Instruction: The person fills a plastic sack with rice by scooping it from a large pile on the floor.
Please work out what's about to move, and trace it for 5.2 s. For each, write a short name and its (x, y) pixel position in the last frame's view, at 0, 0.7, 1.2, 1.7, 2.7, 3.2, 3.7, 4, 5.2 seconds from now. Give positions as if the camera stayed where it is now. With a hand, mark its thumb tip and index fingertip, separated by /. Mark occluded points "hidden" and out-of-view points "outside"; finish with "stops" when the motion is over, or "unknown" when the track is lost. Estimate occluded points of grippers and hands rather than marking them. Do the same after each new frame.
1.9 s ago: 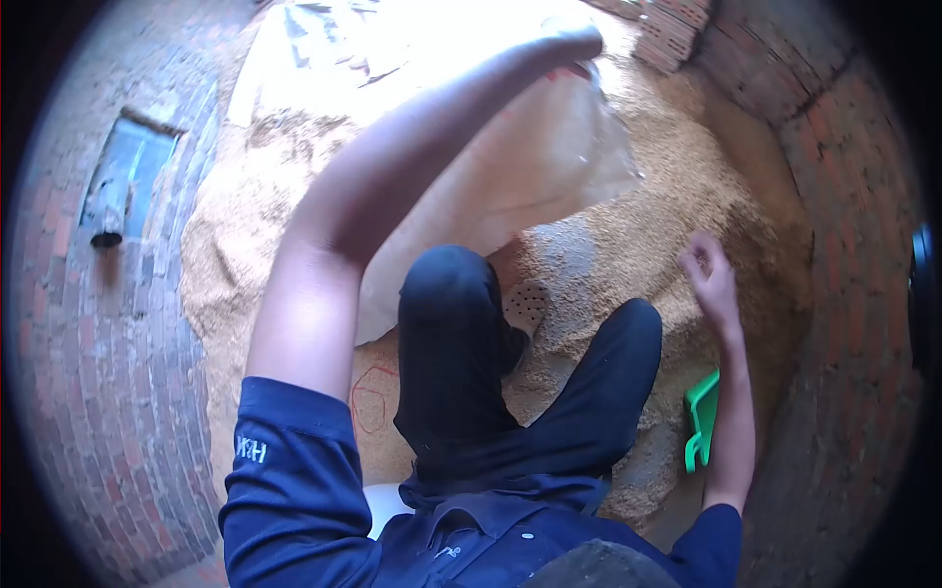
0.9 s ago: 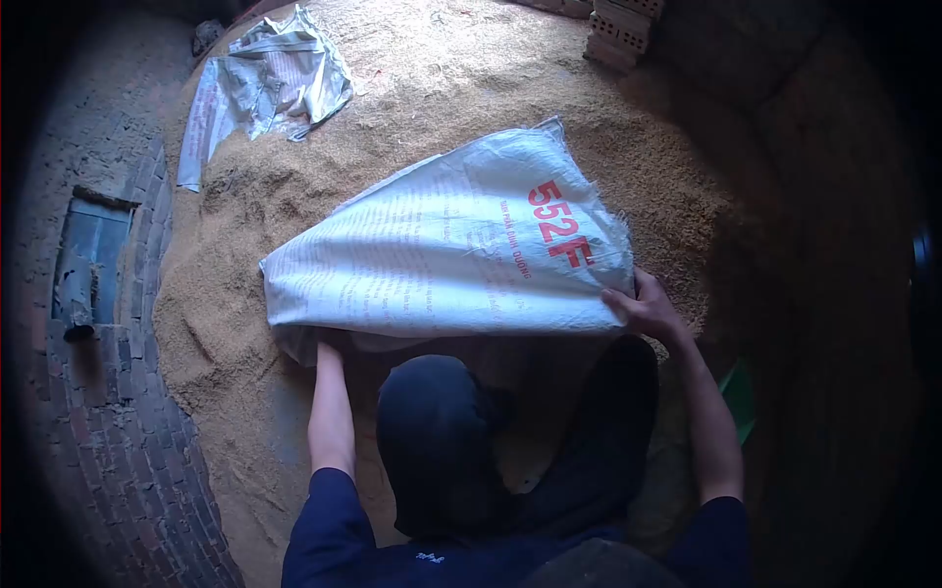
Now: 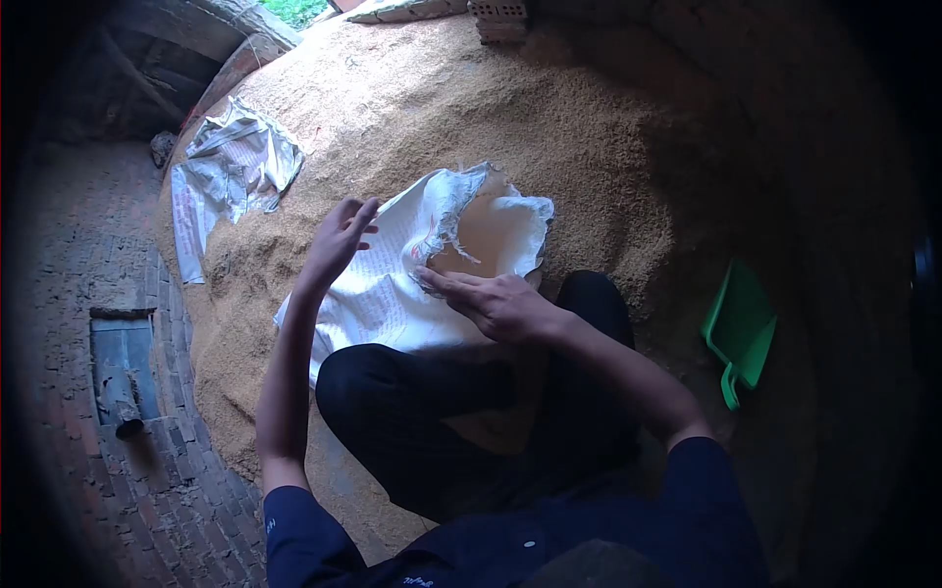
white woven sack with red print: (412, 272) (440, 265) (447, 261) (480, 251) (474, 244) (461, 241) (457, 251) (455, 254) (451, 247)
green plastic dustpan: (739, 329) (739, 329) (739, 329) (743, 328) (661, 390) (658, 331) (659, 248) (614, 182) (635, 157)
left hand: (374, 203)/(374, 214) (447, 191)/(446, 175) (454, 204)/(437, 156) (461, 190)/(454, 152) (472, 183)/(460, 146) (464, 178)/(449, 144) (473, 181)/(451, 142) (482, 180)/(464, 145) (500, 183)/(474, 144)
right hand: (452, 302)/(424, 273) (520, 213)/(524, 190) (614, 209)/(625, 204) (742, 369)/(721, 383) (651, 422)/(648, 424) (658, 346)/(658, 351) (650, 268)/(650, 280) (611, 248)/(621, 255) (623, 220)/(631, 229)

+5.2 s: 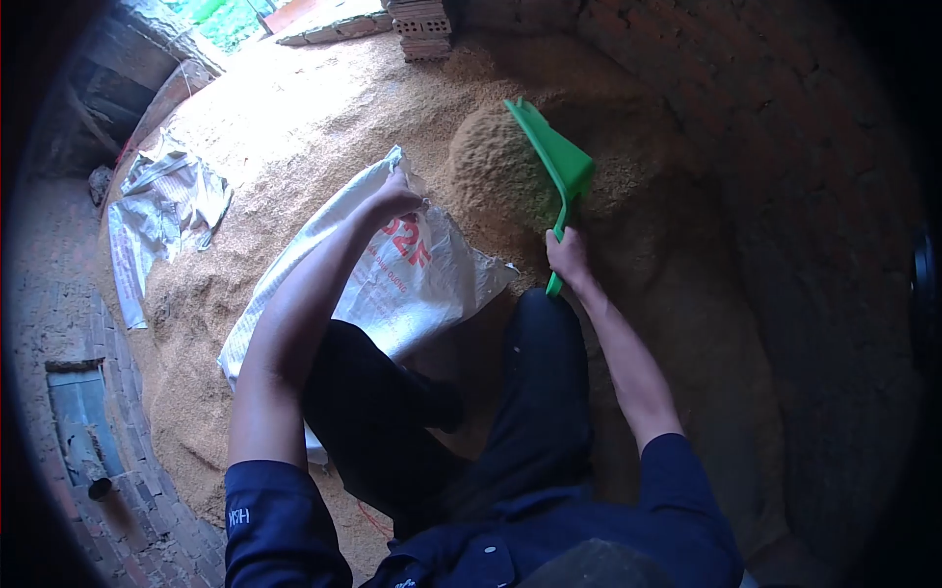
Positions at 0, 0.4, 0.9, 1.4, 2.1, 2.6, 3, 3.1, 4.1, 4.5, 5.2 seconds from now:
white woven sack with red print: (383, 272) (386, 276) (385, 283) (388, 289) (390, 288) (376, 291) (381, 283) (382, 282) (371, 292) (368, 285) (362, 284)
green plastic dustpan: (556, 166) (609, 186) (674, 239) (535, 187) (638, 278) (446, 203) (682, 249) (714, 277) (442, 216) (656, 196) (557, 161)
left hand: (425, 205)/(398, 167) (423, 207)/(401, 174) (423, 210)/(399, 169) (426, 208)/(397, 173) (410, 218)/(400, 175) (407, 213)/(391, 162) (402, 213)/(378, 178) (403, 211)/(380, 175) (387, 199)/(375, 172) (393, 207)/(376, 179) (393, 207)/(369, 175)
right hand: (548, 228)/(556, 236) (610, 257)/(616, 261) (636, 249)/(639, 261) (523, 251)/(535, 259) (607, 317)/(606, 328) (481, 276)/(485, 264) (654, 277)/(659, 281) (673, 273)/(676, 279) (487, 281)/(491, 258) (633, 243)/(636, 253) (541, 198)/(550, 202)

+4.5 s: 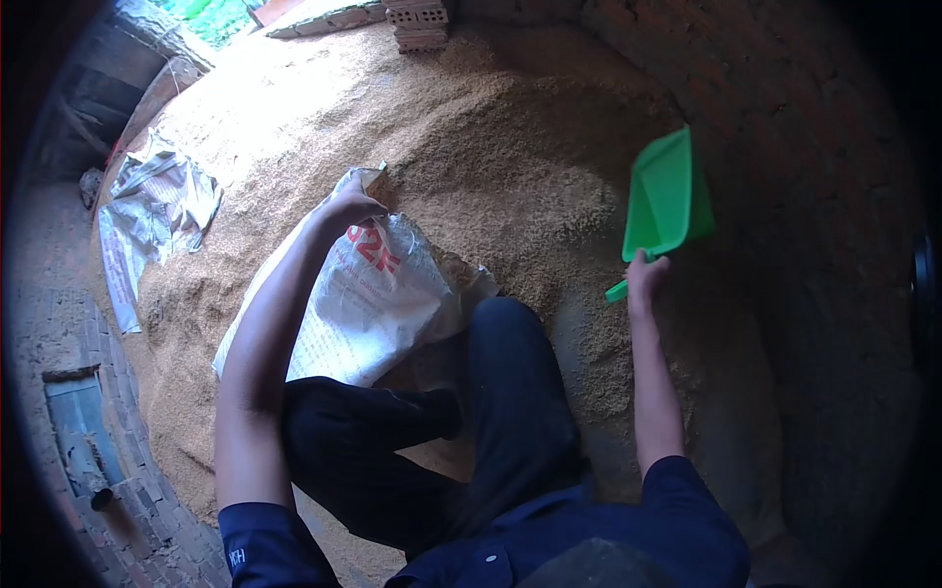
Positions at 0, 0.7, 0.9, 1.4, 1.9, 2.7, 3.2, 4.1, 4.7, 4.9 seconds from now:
white woven sack with red print: (361, 294) (355, 293) (354, 296) (352, 306) (357, 303) (358, 301) (361, 307) (364, 306) (354, 311) (353, 313)
green plastic dustpan: (665, 200) (545, 158) (472, 168) (395, 225) (694, 216) (451, 170) (402, 242) (621, 159) (445, 169) (411, 203)
left hand: (385, 211)/(368, 180) (386, 211)/(360, 176) (381, 208)/(352, 174) (361, 215)/(346, 185) (358, 218)/(330, 188) (374, 204)/(340, 173) (379, 213)/(382, 187) (402, 224)/(384, 212) (381, 221)/(360, 196) (380, 220)/(366, 199)
right hand: (640, 248)/(642, 259) (543, 199)/(552, 203) (497, 232)/(506, 234) (457, 280)/(462, 257) (665, 230)/(670, 240) (485, 226)/(493, 225) (469, 279)/(473, 252) (600, 176)/(601, 184) (488, 219)/(494, 218) (470, 259)/(476, 254)

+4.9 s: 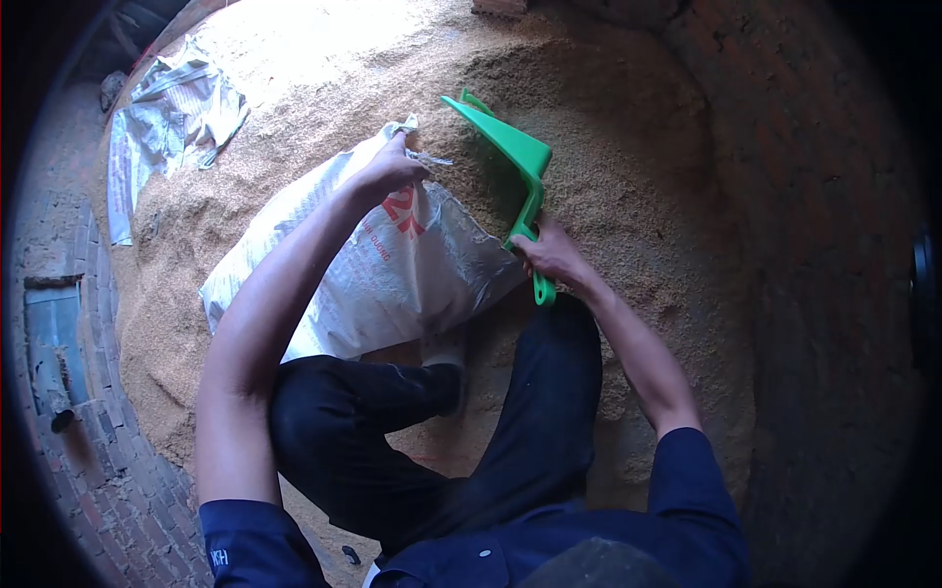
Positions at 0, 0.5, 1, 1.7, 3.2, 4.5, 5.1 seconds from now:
white woven sack with red print: (375, 265) (349, 276) (313, 281) (343, 260) (116, 312) (297, 232) (329, 221)
green plastic dustpan: (508, 159) (401, 186) (281, 176) (511, 105) (655, 212) (655, 212) (666, 307)
left hand: (430, 171)/(417, 146) (327, 160)/(327, 153) (171, 194)/(179, 164) (264, 188)/(258, 142) unknown
right hand: (517, 236)/(522, 232) (453, 257)/(448, 207) (422, 149)/(359, 118) (564, 166)/(576, 125) (69, 143)/(90, 207) (670, 250)/(649, 269) (659, 358)/(658, 350)

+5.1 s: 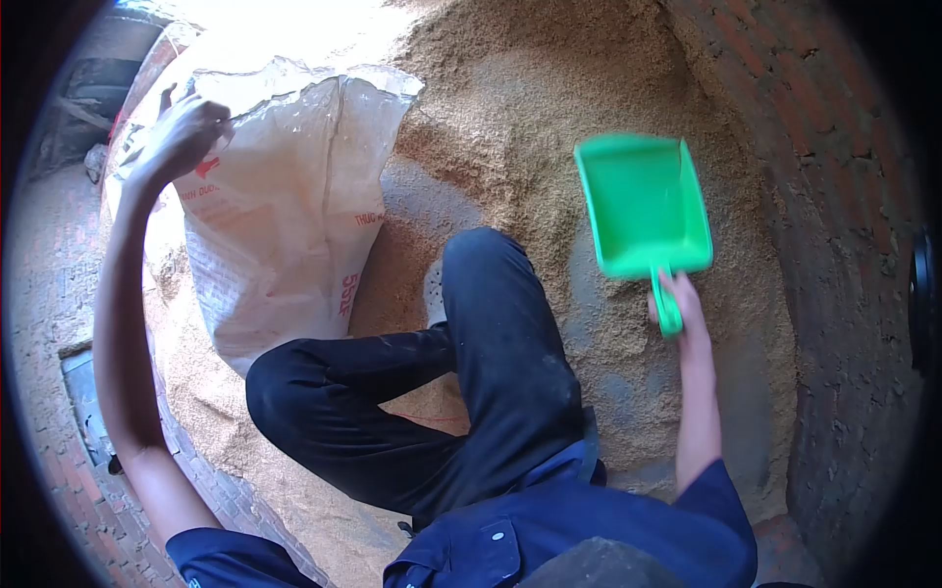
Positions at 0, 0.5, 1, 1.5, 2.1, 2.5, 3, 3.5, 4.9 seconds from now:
white woven sack with red print: (287, 206) (292, 195) (264, 155) (193, 126) (185, 184) (176, 198) (213, 158) (212, 154) (201, 207)
green plastic dustpan: (643, 210) (604, 330) (459, 126) (411, 34) (272, 3) (234, 28) outside (236, 65) (189, 134)
left hand: (221, 126)/(219, 130) (188, 128)/(199, 104) (188, 119)/(186, 123) (201, 87)/(199, 103) (261, 138)/(232, 104) (259, 143)/(213, 119) (242, 151)/(243, 138) (248, 122)/(257, 112) (202, 180)/(211, 165)
right hand: (660, 273)/(660, 265) (633, 382)/(629, 374) (491, 154)/(490, 161) (462, 84)/(468, 90) (370, 39)/(387, 33) (365, 66)/(321, 42) (498, 4)/outside (290, 69)/(269, 82) (245, 127)/(238, 144)

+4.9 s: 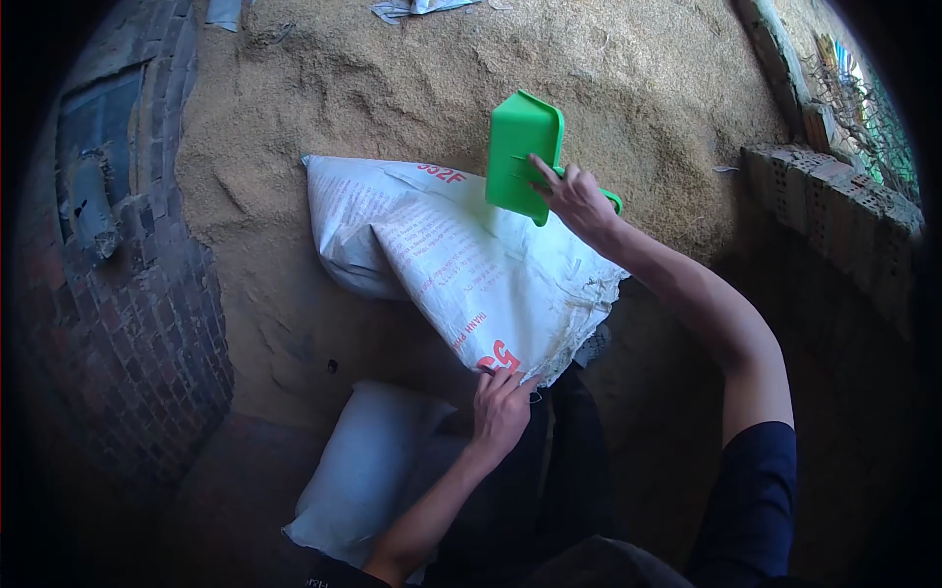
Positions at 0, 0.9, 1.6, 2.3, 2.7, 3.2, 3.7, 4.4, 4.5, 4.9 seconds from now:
white woven sack with red print: (464, 265) (467, 267) (473, 273) (491, 265) (488, 258) (503, 262) (551, 292) (599, 333) (606, 335) (620, 323)
green plastic dustpan: (525, 154) (685, 230) (568, 189) (658, 192) (637, 114) (743, 259) (736, 369) (557, 331) (557, 331) (576, 324)
left hand: (524, 388)/(536, 376) (505, 399)/(517, 385) (421, 409)/(434, 397) (470, 397)/(487, 381) (479, 381)/(498, 360) (487, 381)/(502, 354) (538, 360)/(532, 318) (564, 340)/(581, 324) (572, 345)/(590, 334) (575, 354)/(591, 346)
right hand: (562, 191)/(536, 178) (701, 273)/(684, 253) (591, 221)/(571, 210) (674, 241)/(654, 213) (654, 144)/(637, 128) (744, 292)/(736, 271) (694, 417)/(712, 411) (530, 355)/(525, 349) (530, 355)/(526, 347) (546, 352)/(543, 345)

